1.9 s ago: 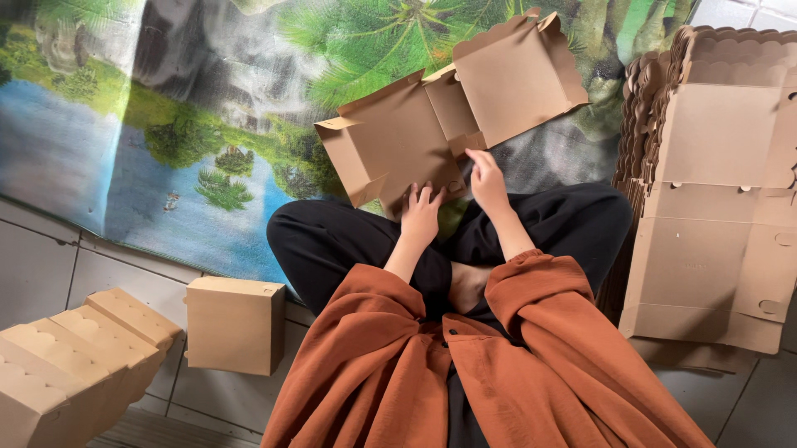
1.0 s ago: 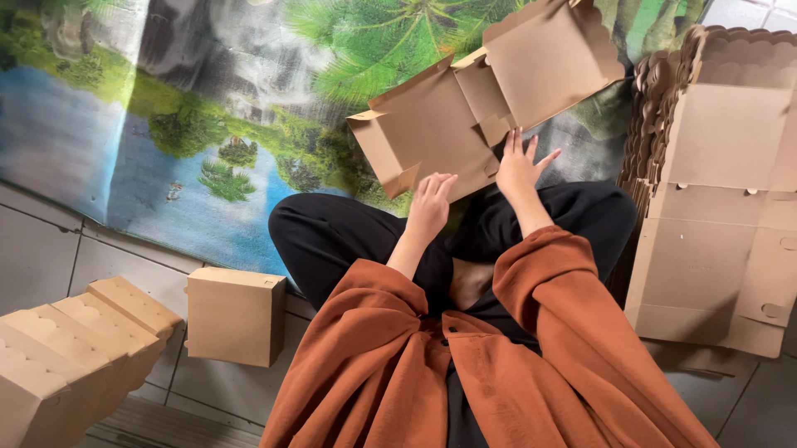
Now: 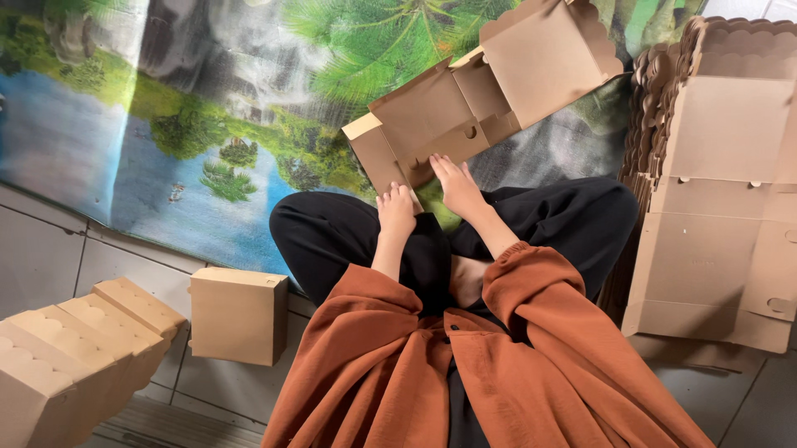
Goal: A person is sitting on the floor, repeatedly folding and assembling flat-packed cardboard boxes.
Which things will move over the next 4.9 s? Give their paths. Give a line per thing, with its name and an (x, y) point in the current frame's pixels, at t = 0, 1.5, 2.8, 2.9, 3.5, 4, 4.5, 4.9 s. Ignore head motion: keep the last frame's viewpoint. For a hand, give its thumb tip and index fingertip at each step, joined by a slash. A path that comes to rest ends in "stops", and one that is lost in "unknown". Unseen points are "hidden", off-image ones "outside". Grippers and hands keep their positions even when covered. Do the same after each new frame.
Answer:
brown cardboard box with scalloped lid: (478, 97) (485, 94) (453, 96) (452, 97) (452, 94) (450, 96) stops
left hand: (404, 213)/(403, 195) (415, 185)/(418, 168) (404, 175)/(395, 175) (409, 172)/(401, 173) (414, 188)/(412, 189) stops
right hand: (458, 188)/(431, 158) (505, 169)/(486, 150) (497, 161)/(513, 154) (455, 191)/(462, 190) (437, 194)/(442, 192) (433, 185)/(433, 184) stops

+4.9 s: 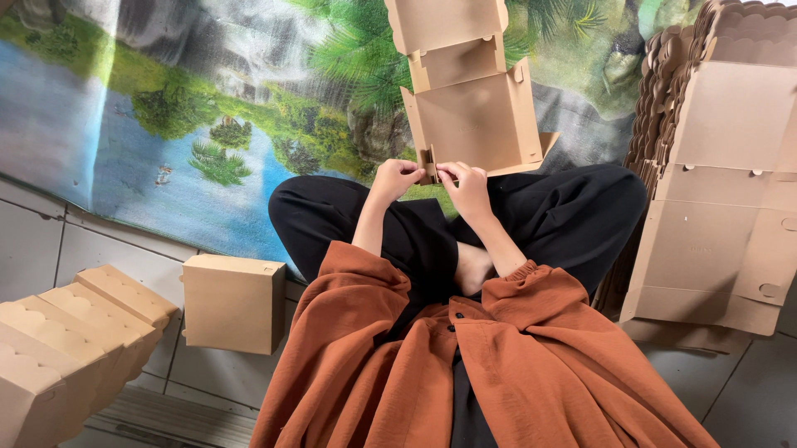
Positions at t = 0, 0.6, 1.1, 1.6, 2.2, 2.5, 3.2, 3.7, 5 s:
brown cardboard box with scalloped lid: (457, 77) (456, 74) (456, 73) (457, 76) (454, 68) (454, 66) (441, 64) stops
left hand: (424, 176)/(424, 176) (425, 176)/(422, 174) (427, 177)/(423, 176) (426, 172)/(419, 178) (435, 158)/(415, 135) (495, 181)/(490, 179) (461, 158)/(459, 169) (465, 161)/(462, 168) (460, 151)/(463, 143)
right hand: (440, 171)/(436, 168) (434, 172)/(431, 163) (429, 176)/(427, 165) (473, 143)/(469, 133) (484, 161)/(504, 165) (494, 155)/(501, 163) (480, 151)/(483, 159) (466, 161)/(472, 164) (478, 152)/(481, 153)

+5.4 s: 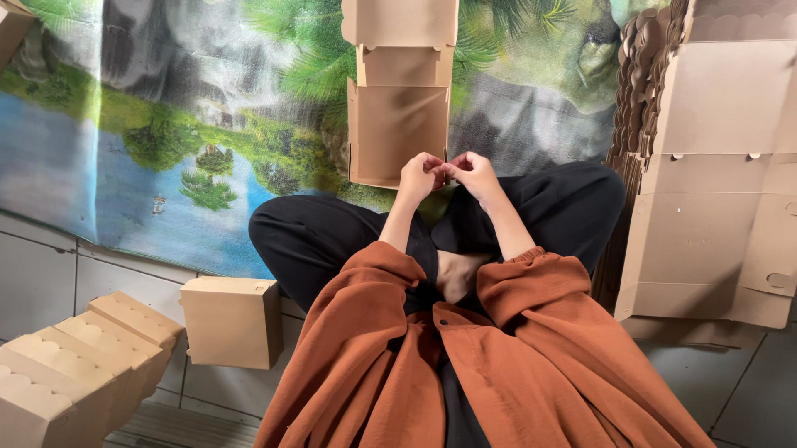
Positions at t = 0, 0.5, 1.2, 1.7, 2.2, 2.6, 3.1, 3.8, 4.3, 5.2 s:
brown cardboard box with scalloped lid: (401, 77) (403, 77) (408, 76) (380, 68) (388, 61) (383, 65) (384, 65) (382, 68) (385, 70) (391, 70)
left hand: (447, 170)/(446, 165) (432, 165)/(427, 152) (334, 145)/(336, 139) (353, 128)/(349, 125) (358, 112)/(357, 108) (341, 107)/(348, 104) (340, 108)/(345, 104) (346, 107)/(348, 109) (351, 109)/(349, 116) (339, 99)/(343, 103)
right hand: (441, 164)/(449, 165) (444, 170)/(458, 184) (474, 165)/(481, 177) (391, 67)/(399, 74) (361, 79)/(363, 72) (356, 96)/(358, 93) (357, 104)/(361, 100) (350, 108)/(352, 105) (351, 104)/(354, 108) (360, 107)/(362, 109)

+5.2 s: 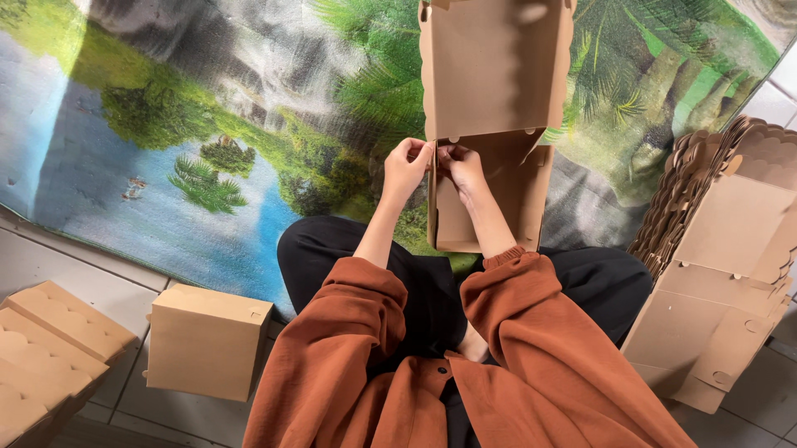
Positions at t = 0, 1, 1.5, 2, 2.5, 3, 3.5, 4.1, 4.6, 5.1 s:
brown cardboard box with scalloped lid: (491, 127) (499, 139) (518, 137) (522, 139) (527, 141) (514, 136) (518, 138) (520, 138) (521, 141) (513, 140)
left hand: (432, 146)/(431, 148) (449, 157)/(445, 149) (567, 172)/(561, 154) (550, 174)/(549, 170) (569, 188)/(562, 190) (544, 166)/(533, 172) (559, 169)/(544, 167) (550, 172)/(528, 169) (473, 200)/(456, 182) (452, 220)/(449, 197)
right hand: (436, 148)/(434, 148) (560, 189)/(564, 188) (560, 171)/(557, 180) (566, 169)/(562, 182) (567, 173)/(564, 185) (571, 166)/(565, 176) (564, 170)/(561, 176) (569, 177)/(571, 181) (561, 182)/(562, 189) (564, 181)/(555, 181)

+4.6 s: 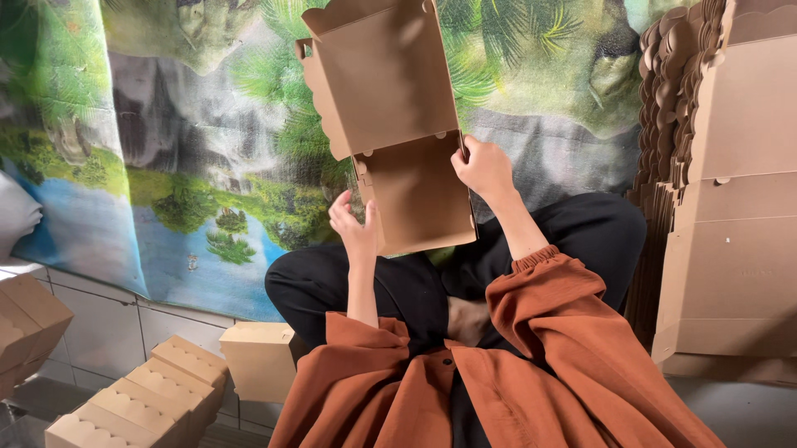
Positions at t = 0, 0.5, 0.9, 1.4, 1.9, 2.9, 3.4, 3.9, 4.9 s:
brown cardboard box with scalloped lid: (398, 132) (399, 132) (397, 134) (394, 141) (388, 141) (410, 249) (416, 254) (402, 312) (397, 313)
left hand: (371, 203)/(349, 193) (378, 223)/(371, 203) (378, 221)/(372, 203) (374, 227)/(360, 203) (372, 230)/(362, 208) (358, 289)/(339, 291) (357, 307)/(356, 307) (385, 336)/(381, 341) (387, 342)/(384, 343)
right hand: (459, 153)/(469, 159) (458, 153)/(461, 152) (461, 150)/(462, 147) (435, 143)/(468, 130) (448, 94)/(443, 93) (496, 206)/(492, 188) (515, 239)/(545, 225) (417, 333)/(424, 329) (404, 328)/(413, 326)

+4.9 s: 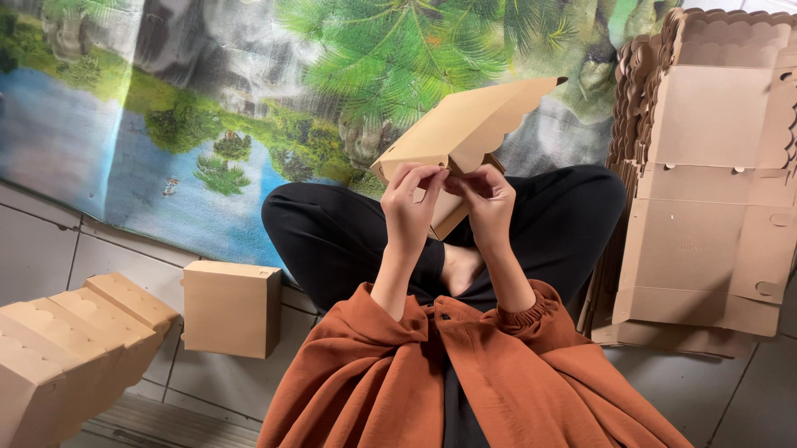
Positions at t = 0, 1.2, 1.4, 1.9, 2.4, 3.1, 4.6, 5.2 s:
brown cardboard box with scalloped lid: (453, 149) (448, 140) (448, 139) (448, 141) (449, 148) (444, 142) (433, 129) (414, 129)
left hand: (443, 170)/(440, 170) (441, 170)/(440, 159) (438, 171)/(439, 160) (445, 170)/(448, 170) (422, 158)/(429, 171) (381, 130)/(391, 144) (359, 133)/(376, 137) (476, 174)/(454, 155)
right hand: (449, 177)/(458, 177) (448, 166)/(453, 171) (451, 167)/(455, 173) (451, 175)/(454, 176) (510, 163)/(516, 155) (537, 100)/(532, 100) (505, 142)/(505, 133) (470, 162)/(467, 151)

